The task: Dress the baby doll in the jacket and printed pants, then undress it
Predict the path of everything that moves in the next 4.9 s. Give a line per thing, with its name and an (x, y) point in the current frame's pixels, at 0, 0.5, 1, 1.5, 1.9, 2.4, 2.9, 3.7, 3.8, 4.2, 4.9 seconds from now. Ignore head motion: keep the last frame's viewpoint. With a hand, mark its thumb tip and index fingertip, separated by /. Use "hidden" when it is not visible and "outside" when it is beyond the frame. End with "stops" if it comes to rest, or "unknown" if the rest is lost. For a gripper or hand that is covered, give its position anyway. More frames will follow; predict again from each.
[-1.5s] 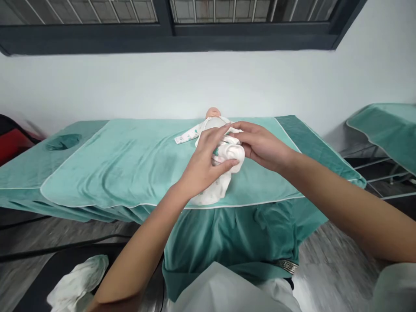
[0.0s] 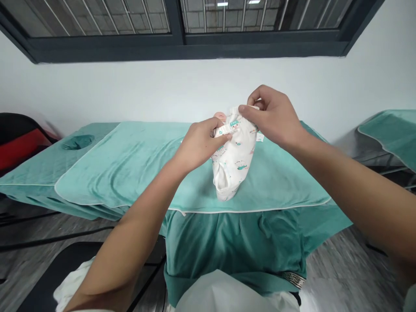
white printed baby pants: (234, 154) (230, 154) (225, 162) (222, 164) (221, 159) (230, 158) (235, 183) (230, 166) (229, 164) (230, 155) (221, 151)
left hand: (231, 136)/(226, 132) (235, 149)/(221, 148) (237, 141)/(229, 152) (224, 134)/(227, 138) (223, 137)/(224, 136) (231, 146)/(230, 142) (234, 171)/(235, 169) (236, 153)/(235, 152) (236, 149)/(233, 150) (228, 141)/(230, 139) (222, 139)/(220, 141)
right hand: (238, 108)/(243, 109) (238, 113)/(241, 116) (229, 124)/(226, 132) (221, 141)/(222, 145) (226, 141)/(219, 146) (237, 130)/(230, 132) (240, 177)/(239, 172) (241, 157)/(241, 157) (241, 154)/(242, 155) (240, 147)/(240, 146) (218, 145)/(226, 146)

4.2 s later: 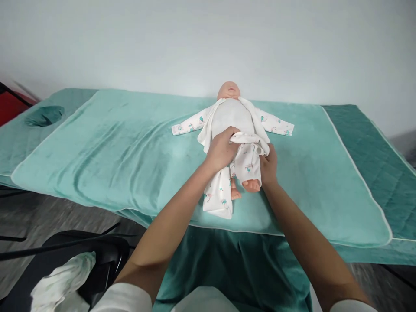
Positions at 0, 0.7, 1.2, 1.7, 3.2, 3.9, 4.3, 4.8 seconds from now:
white printed baby pants: (239, 165) (227, 173) (230, 170) (230, 166) (246, 194) (236, 187) (232, 185) (228, 177)
left hand: (240, 142)/(243, 138) (230, 139)/(226, 139) (234, 139)/(231, 135) (238, 136)/(233, 133) (239, 210)/(239, 212) (215, 189)/(215, 192) (208, 173)/(207, 174) (207, 151)/(208, 150)
right hand: (257, 150)/(257, 148) (222, 148)/(235, 150) (234, 136)/(241, 139) (232, 142)/(229, 140) (240, 174)/(236, 175) (230, 170)/(234, 171) (229, 174)/(229, 170) (228, 167)/(230, 165)

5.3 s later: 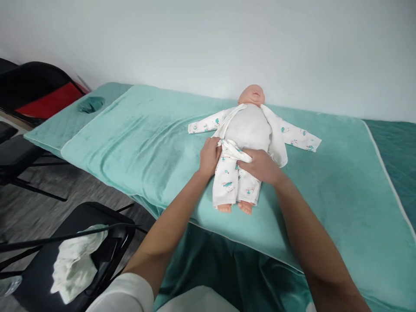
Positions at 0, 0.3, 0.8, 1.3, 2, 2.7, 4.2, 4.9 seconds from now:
white printed baby pants: (235, 175) (237, 175) (235, 173) (237, 176) (239, 177) (239, 177) (239, 184) (240, 179)
white printed baby jacket: (222, 124) (222, 124) (222, 124) (219, 122) (206, 131) (212, 127) (203, 126) (203, 126)
left hand: (220, 145)/(223, 144) (215, 151)/(211, 153) (217, 164)/(217, 172) (217, 135)/(216, 132) (193, 137)/(192, 139) (202, 136)/(204, 129) (225, 165)/(223, 164) (224, 162)/(222, 163)
right hand: (239, 162)/(239, 162) (241, 159)/(244, 161) (240, 160)/(248, 162) (250, 149)/(249, 152) (279, 138)/(283, 137) (278, 143)/(280, 134) (252, 170)/(255, 164) (262, 149)/(264, 155)

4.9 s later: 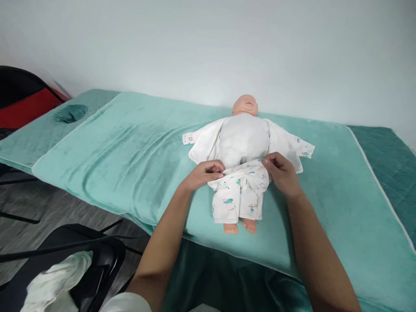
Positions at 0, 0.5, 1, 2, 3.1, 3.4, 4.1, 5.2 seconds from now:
white printed baby pants: (240, 189) (239, 184) (242, 173) (242, 178) (244, 177) (246, 177) stops
left hand: (225, 175)/(222, 175) (221, 165)/(214, 165) (229, 134)/(220, 138) (228, 142)/(220, 149) (222, 140)/(219, 146) (220, 144)/(221, 146) (221, 149)/(221, 147) (227, 147)/(224, 146)
right hand: (263, 160)/(265, 165) (268, 154)/(268, 159) (275, 150)/(276, 155) (266, 158)/(264, 153) (261, 154)/(266, 154) (268, 151)/(267, 153) (261, 161)/(258, 155) unknown

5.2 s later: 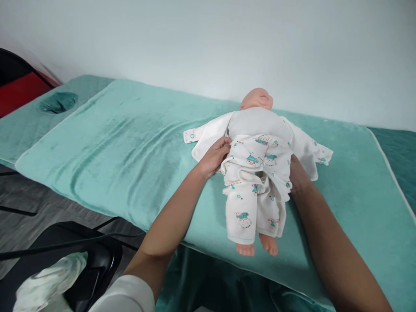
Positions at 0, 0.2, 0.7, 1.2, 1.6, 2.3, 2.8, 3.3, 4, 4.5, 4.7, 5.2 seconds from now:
white printed baby pants: (256, 182) (257, 183) (256, 185) (252, 184) (251, 185) (247, 186) (248, 185) (248, 178) (249, 177) (249, 176) stops
left hand: (235, 149)/(232, 148) (241, 153)/(235, 149) (240, 152)/(241, 148) (235, 150)/(237, 148) (229, 151)/(231, 145) (224, 147)/(229, 138) (233, 141)/(236, 141) (233, 126)/(231, 131) (237, 115)/(232, 119) (239, 116)/(237, 119) (237, 113)/(236, 116) (236, 123)/(246, 118)

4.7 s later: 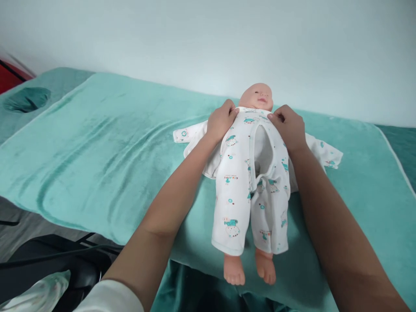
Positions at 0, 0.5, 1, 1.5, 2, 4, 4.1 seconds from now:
left hand: (236, 110)/(234, 114) (236, 122)/(247, 117) (230, 144)/(233, 127) (225, 148)/(230, 134) (237, 150)/(232, 140) (243, 154)/(240, 150) (242, 155)/(240, 150)
right hand: (270, 117)/(275, 121) (272, 125)/(261, 123) (282, 146)/(276, 139) (279, 152)/(277, 155) (274, 163)/(272, 151) (275, 153)/(271, 152) (274, 153)/(271, 151)

